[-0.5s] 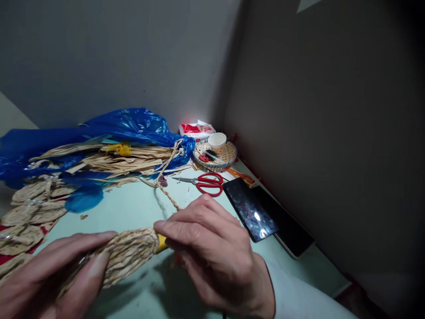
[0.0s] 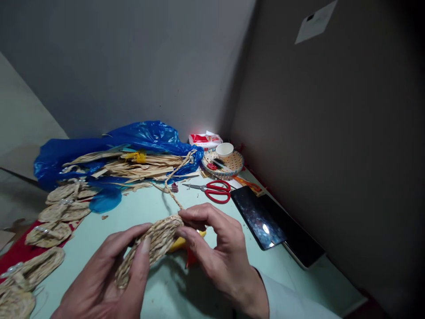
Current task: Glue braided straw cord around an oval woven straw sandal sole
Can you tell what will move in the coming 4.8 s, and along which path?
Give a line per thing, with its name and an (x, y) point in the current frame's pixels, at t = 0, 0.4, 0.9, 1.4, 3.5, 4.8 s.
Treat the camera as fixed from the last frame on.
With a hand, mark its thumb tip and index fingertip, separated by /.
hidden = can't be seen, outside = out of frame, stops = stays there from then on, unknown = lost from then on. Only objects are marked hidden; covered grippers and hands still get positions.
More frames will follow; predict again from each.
oval woven straw sandal sole: (151, 246) (170, 230) (187, 195) (186, 226) (174, 251) (163, 264)
braided straw cord: (173, 196) (169, 192) (175, 175) (180, 181) (187, 198) (189, 203)
right hand: (180, 228)/(178, 221) (190, 204)/(192, 202) (208, 182)/(205, 181) (204, 193)/(204, 196) (187, 243)/(184, 235) (186, 252)/(177, 243)

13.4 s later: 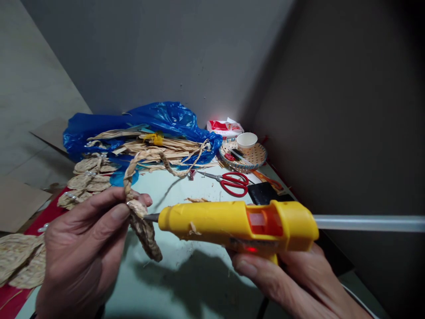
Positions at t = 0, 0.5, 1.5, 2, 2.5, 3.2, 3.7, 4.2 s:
yellow hot glue gun: (238, 227) (237, 226) (240, 229) (241, 230) (240, 234) (242, 235) (242, 235) (238, 239)
braided straw cord: (145, 155) (141, 152) (140, 148) (141, 147) (139, 147) (142, 152) (144, 154) (141, 149)
left hand: (131, 202)/(126, 189) (126, 203)/(122, 190) (127, 196)/(122, 186) (128, 195)/(123, 183) (126, 194)/(122, 182) (130, 201)/(124, 187) (134, 198)/(130, 188) (130, 194)/(127, 185)
right hand: (230, 246)/(209, 244) (228, 246)/(211, 242) (229, 247)/(211, 233) (227, 254)/(213, 225) (232, 261)/(215, 229) (229, 264)/(214, 240) (228, 261)/(212, 232) (225, 263)/(210, 254)

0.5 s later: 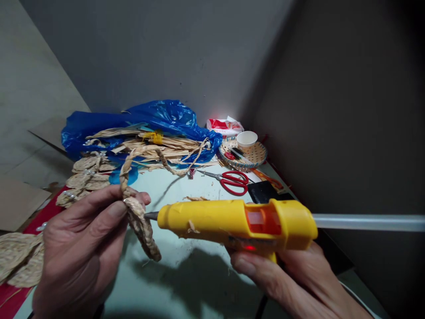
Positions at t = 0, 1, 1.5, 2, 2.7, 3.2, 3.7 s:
yellow hot glue gun: (236, 225) (239, 228) (240, 229) (239, 233) (241, 234) (241, 234) (237, 237)
left hand: (125, 201)/(120, 189) (126, 194)/(121, 185) (127, 193)/(122, 182) (125, 193)/(121, 181) (129, 200)/(123, 185) (133, 197)/(129, 187) (129, 193)/(126, 184)
right hand: (227, 245)/(210, 241) (228, 245)/(210, 232) (226, 253)/(212, 223) (231, 259)/(214, 227) (228, 263)/(213, 238) (227, 259)/(211, 230) (224, 261)/(209, 253)

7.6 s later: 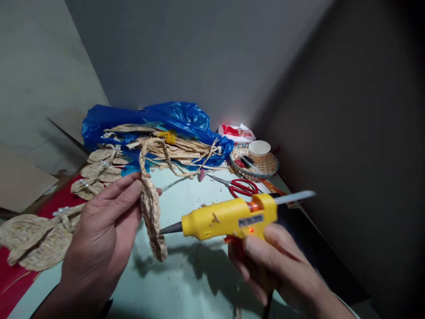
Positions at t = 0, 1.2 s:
oval woven straw sandal sole: (153, 219) (166, 279)
braided straw cord: (151, 140) (196, 209)
left hand: (140, 177)/(135, 170) (179, 227)/(172, 214)

